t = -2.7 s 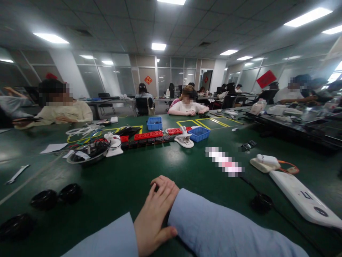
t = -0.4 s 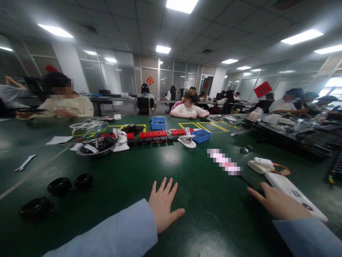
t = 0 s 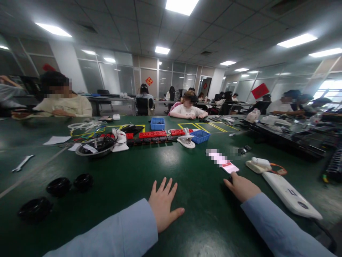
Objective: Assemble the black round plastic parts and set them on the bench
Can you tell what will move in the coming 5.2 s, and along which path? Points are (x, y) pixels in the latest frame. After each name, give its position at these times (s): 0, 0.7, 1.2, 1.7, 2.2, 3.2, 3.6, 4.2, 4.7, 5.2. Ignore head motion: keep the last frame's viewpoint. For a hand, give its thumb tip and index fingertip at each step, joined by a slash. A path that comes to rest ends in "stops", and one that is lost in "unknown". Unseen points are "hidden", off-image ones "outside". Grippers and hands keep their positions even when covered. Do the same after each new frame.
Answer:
right hand: (225, 179)/(230, 182) (168, 183)/(171, 179) (153, 207)/(155, 199) (154, 214)/(159, 199) (154, 216)/(159, 202) (155, 209)/(157, 195) (155, 209)/(157, 195) (155, 208)/(158, 195) (157, 205)/(157, 196) (157, 205)/(157, 194)

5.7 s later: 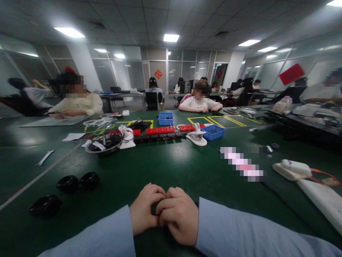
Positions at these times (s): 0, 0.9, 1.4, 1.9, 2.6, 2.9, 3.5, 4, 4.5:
left hand: (167, 223)/(167, 208) (167, 221)/(166, 206) (168, 224)/(168, 203) (171, 225)/(167, 209) (168, 220)/(168, 201) (167, 218)/(168, 204) (164, 216)/(168, 204) (166, 220)/(167, 208) (170, 220)/(169, 204)
right hand: (166, 221)/(163, 227) (160, 214)/(169, 197) (170, 216)/(162, 204) (171, 218)/(162, 226) (173, 210)/(163, 203) (162, 212)/(168, 202) (166, 213)/(166, 204) (172, 218)/(162, 212) (168, 217)/(160, 218)

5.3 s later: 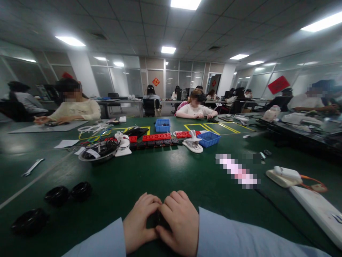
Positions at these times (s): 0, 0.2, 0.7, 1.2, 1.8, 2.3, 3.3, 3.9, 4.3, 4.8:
right hand: (159, 230)/(160, 216) (162, 230)/(158, 219) (165, 232)/(156, 232) (163, 231)/(155, 236) (157, 223)/(161, 215) (161, 225)/(161, 217) (162, 233)/(163, 245) (154, 231)/(165, 215) (161, 228)/(162, 213) (164, 234)/(161, 227)

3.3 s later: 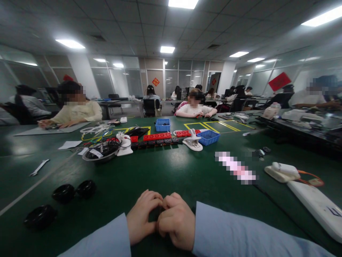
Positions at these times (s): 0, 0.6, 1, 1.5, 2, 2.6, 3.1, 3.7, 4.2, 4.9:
black round plastic base part: (154, 215) (154, 216) (155, 215) (153, 216) (153, 217) (165, 215) (157, 214) (155, 217) (157, 213) (168, 216)
black round plastic ring: hidden (162, 214) (163, 213) hidden hidden (166, 209) (165, 211) (164, 217) (164, 214) (169, 209)
left hand: (162, 226)/(164, 213) (166, 225)/(163, 214) (161, 223)/(164, 212) (164, 227)/(166, 213) (165, 229)/(166, 211) (162, 212)/(167, 192) (163, 228)/(165, 210) (165, 228)/(167, 214) (168, 227)/(164, 212) (169, 230)/(168, 208)
right hand: (163, 225)/(164, 236) (156, 224)/(166, 210) (162, 221)/(163, 207) (165, 227)/(162, 221) (164, 220)/(157, 220) (178, 227)/(162, 195) (160, 221)/(166, 208) (172, 227)/(160, 220) (173, 220)/(162, 225) (173, 199)/(168, 191)

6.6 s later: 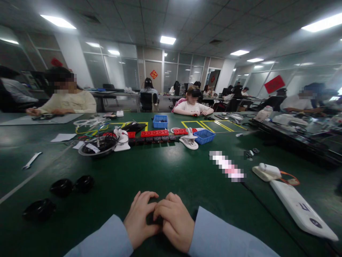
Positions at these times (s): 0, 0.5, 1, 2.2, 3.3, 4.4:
black round plastic base part: (151, 218) (157, 213) (161, 198) (163, 196) (161, 199) (171, 199)
left hand: (157, 224)/(160, 217) (162, 216)/(169, 201) (166, 202)/(167, 194) (165, 201)/(169, 193) (170, 204)/(170, 191) (165, 198)/(167, 178)
right hand: (167, 223)/(156, 223) (162, 210)/(157, 211) (165, 197)/(168, 192) (166, 200)/(167, 189) (173, 197)/(167, 209) (174, 183)/(170, 181)

